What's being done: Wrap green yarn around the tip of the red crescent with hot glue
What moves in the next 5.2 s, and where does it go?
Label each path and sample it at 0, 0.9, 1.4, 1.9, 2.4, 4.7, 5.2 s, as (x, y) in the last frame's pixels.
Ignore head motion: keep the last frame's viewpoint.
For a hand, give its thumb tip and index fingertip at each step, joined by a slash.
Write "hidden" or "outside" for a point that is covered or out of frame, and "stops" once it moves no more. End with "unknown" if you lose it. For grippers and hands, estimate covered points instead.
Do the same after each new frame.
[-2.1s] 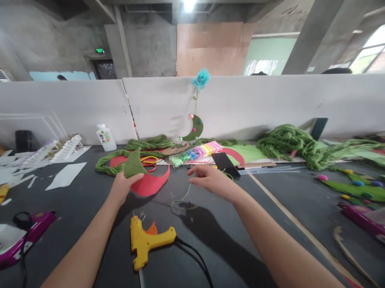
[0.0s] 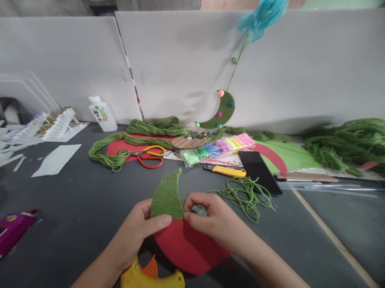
red crescent partly wrapped in green yarn: (178, 230) (169, 195) (159, 178) (148, 163) (139, 166) (159, 196) (160, 196)
yellow hot glue gun: (144, 280) (144, 280) (144, 280) (144, 280) (131, 280) (192, 241) (192, 242)
loose strand of green yarn: (245, 196) (247, 196) (260, 190) (248, 194) stops
left hand: (176, 218)/(180, 207) (174, 221)/(176, 212) (153, 193)/(158, 204) (138, 172)/(143, 178) (132, 171)/(135, 177) (150, 203)/(152, 219) (151, 202)/(153, 219)
right hand: (190, 214)/(191, 219) (180, 216)/(177, 219) (197, 198)/(192, 193) (193, 200)/(192, 180) outside/(139, 280) (174, 247)/(159, 225) (173, 246)/(162, 235)

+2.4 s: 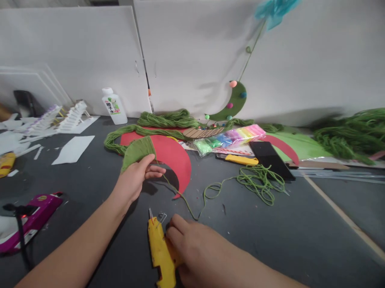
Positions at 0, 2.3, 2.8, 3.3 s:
red crescent partly wrapped in green yarn: (161, 150) (184, 177) stops
yellow hot glue gun: (161, 252) (220, 215) (221, 216) hidden
left hand: (155, 155)/(158, 162) (177, 183)/(179, 197) stops
right hand: (180, 263)/(171, 250) (204, 219)/(189, 200) (204, 218)/(193, 209) unknown

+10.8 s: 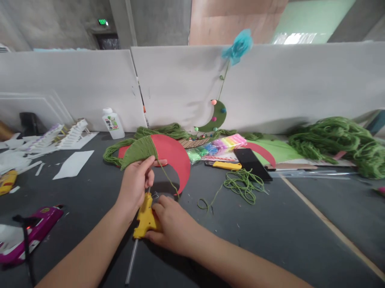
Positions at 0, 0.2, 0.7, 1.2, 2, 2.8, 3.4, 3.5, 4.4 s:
red crescent partly wrapped in green yarn: (164, 149) (155, 153) (171, 165) (170, 166) (179, 198) (180, 195) (181, 193) (179, 193) (179, 188)
loose strand of green yarn: (242, 184) (242, 184) (242, 184) (241, 185) (245, 179) (248, 177) (250, 176) stops
left hand: (157, 158)/(161, 168) (147, 161)/(152, 169) (164, 175)/(169, 187) (162, 176)/(163, 190) (168, 184)/(165, 190) (172, 187)/(170, 188) (170, 191)/(169, 181) (169, 189)/(167, 180) (167, 187)/(169, 178)
right hand: (145, 237)/(153, 216) (163, 213)/(172, 197) (184, 191)/(182, 188) (170, 196)/(171, 185) (184, 192)/(184, 202) (188, 181)/(193, 185) (188, 177)/(195, 183) (187, 178)/(194, 182) (188, 176)/(196, 179)

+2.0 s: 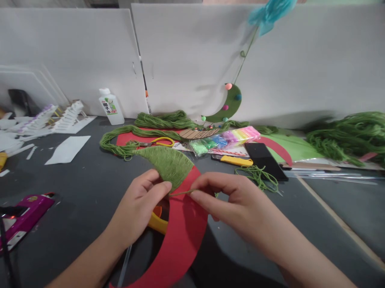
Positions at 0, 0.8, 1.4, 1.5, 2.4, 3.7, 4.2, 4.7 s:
red crescent partly wrapped in green yarn: (185, 200) (188, 197) (188, 194) (186, 194) (186, 188) (184, 199) (179, 204) (177, 204)
left hand: (172, 182)/(169, 188) (177, 186)/(175, 187) (174, 190)/(174, 177) (173, 187)/(171, 177) (170, 185)/(174, 174) (183, 201)/(185, 193) (184, 197)/(183, 194) (183, 195)/(183, 196)
right hand: (193, 194)/(193, 208) (198, 180)/(205, 186) (199, 176)/(208, 183) (198, 176)/(207, 182) (199, 174)/(209, 179) (197, 188)/(198, 193) (192, 192)/(195, 196) (195, 193)/(194, 198)

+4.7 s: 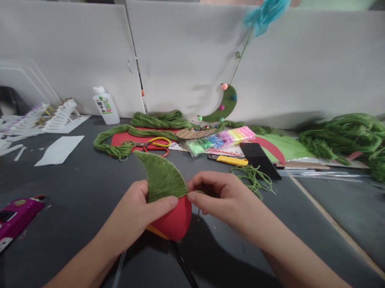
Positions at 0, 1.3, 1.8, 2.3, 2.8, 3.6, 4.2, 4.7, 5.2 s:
red crescent partly wrapped in green yarn: (173, 205) (177, 203) (178, 199) (167, 213) (166, 211) (166, 212) (167, 218) (170, 216) (172, 210)
loose strand of green yarn: (254, 179) (260, 177) (260, 177) (253, 182) (252, 181) (252, 181) (255, 181) (259, 180) (263, 183)
left hand: (178, 196)/(178, 197) (179, 192)/(180, 167) (171, 186)/(173, 166) (181, 193)/(174, 177) (178, 189)/(168, 177) (178, 190)/(170, 178) (182, 196)/(175, 179) (183, 197)/(177, 179) (180, 186)/(167, 174)
right hand: (191, 194)/(189, 199) (201, 181)/(201, 188) (201, 174)/(201, 181) (189, 191)/(190, 198) (188, 193)/(186, 197) (185, 189)/(187, 196) (187, 196)/(189, 200) (189, 194)/(190, 200) (189, 195)/(187, 190)

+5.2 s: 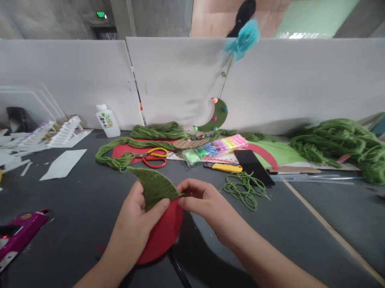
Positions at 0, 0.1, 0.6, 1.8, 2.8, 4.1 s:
red crescent partly wrapped in green yarn: (165, 216) (167, 216) (167, 219) (170, 221) (164, 163) (171, 169)
yellow hot glue gun: (143, 229) (143, 229) (143, 229) (143, 229) (143, 229) (203, 205)
left hand: (173, 194)/(162, 183) (172, 194)/(162, 183) (171, 199)/(162, 185) (171, 195)/(166, 182) (155, 176)/(159, 171) (159, 179)/(158, 185)
right hand: (180, 202)/(179, 198) (180, 201)/(179, 197) (183, 200)/(181, 200) (185, 193)/(186, 196) (162, 227)/(159, 226) (190, 210)/(191, 212)

